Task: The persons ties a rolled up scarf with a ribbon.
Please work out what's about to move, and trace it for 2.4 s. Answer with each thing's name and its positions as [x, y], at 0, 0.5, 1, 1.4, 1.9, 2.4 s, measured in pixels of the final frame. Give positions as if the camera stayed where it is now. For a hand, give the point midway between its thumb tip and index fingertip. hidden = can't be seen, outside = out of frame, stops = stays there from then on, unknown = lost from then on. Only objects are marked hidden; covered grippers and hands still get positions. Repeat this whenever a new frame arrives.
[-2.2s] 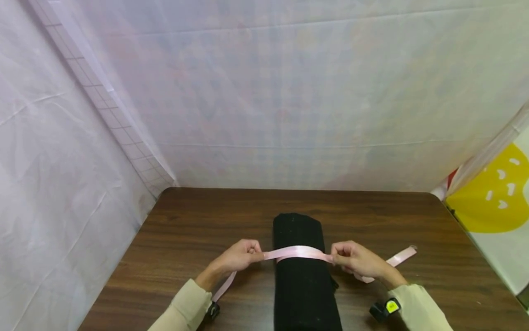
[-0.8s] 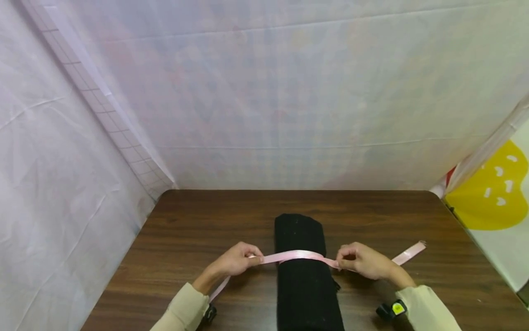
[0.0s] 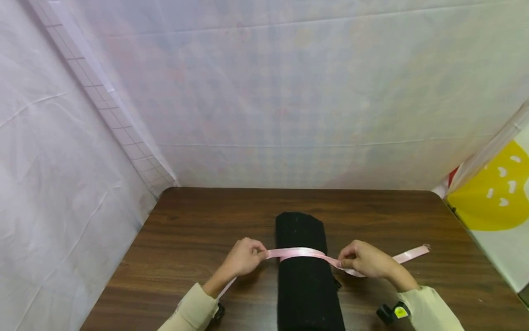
left hand: [276, 253] [277, 244] [276, 234] [273, 232] [274, 231] [278, 228]
right hand: [343, 262] [343, 255] [344, 246] [349, 237] [349, 232] [344, 228]

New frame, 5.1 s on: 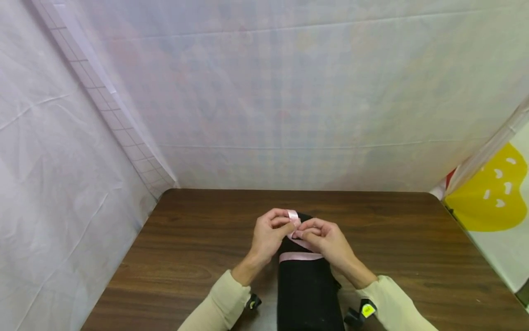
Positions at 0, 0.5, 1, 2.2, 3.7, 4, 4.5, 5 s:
left hand: [302, 218] [307, 222] [311, 227] [308, 240] [305, 234] stops

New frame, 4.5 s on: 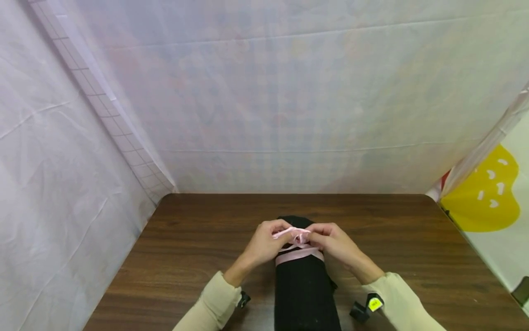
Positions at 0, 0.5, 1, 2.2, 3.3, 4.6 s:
left hand: [304, 232] [304, 232] [304, 231] [305, 232] [306, 235] [294, 240]
right hand: [308, 235] [310, 236] [312, 232] [311, 234] [317, 228] [335, 225]

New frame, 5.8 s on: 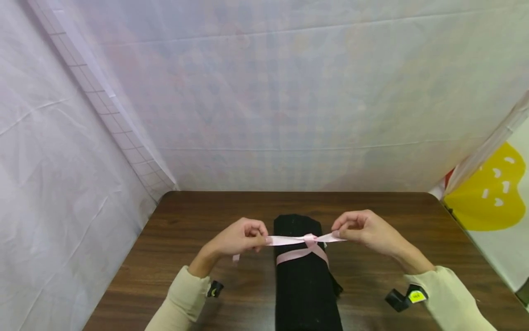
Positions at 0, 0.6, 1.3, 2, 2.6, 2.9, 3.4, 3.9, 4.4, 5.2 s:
pink satin ribbon: [310, 242] [310, 244] [310, 243] [308, 243] [308, 244] [308, 245] [308, 247] [305, 251] stops
left hand: [276, 241] [269, 238] [265, 238] [260, 239] [256, 240] [254, 241] [250, 244] [246, 246] [244, 251] [248, 258]
right hand: [341, 231] [341, 241] [347, 239] [355, 241] [361, 243] [363, 244] [366, 247] [367, 251] stops

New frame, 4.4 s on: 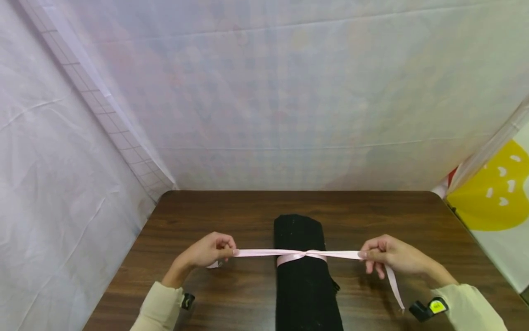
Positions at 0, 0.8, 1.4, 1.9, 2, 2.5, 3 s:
left hand: [244, 253] [247, 259] [235, 261] [224, 261] [221, 262] [209, 260] [205, 260]
right hand: [367, 257] [370, 254] [382, 252] [388, 252] [389, 252] [397, 251] [399, 256]

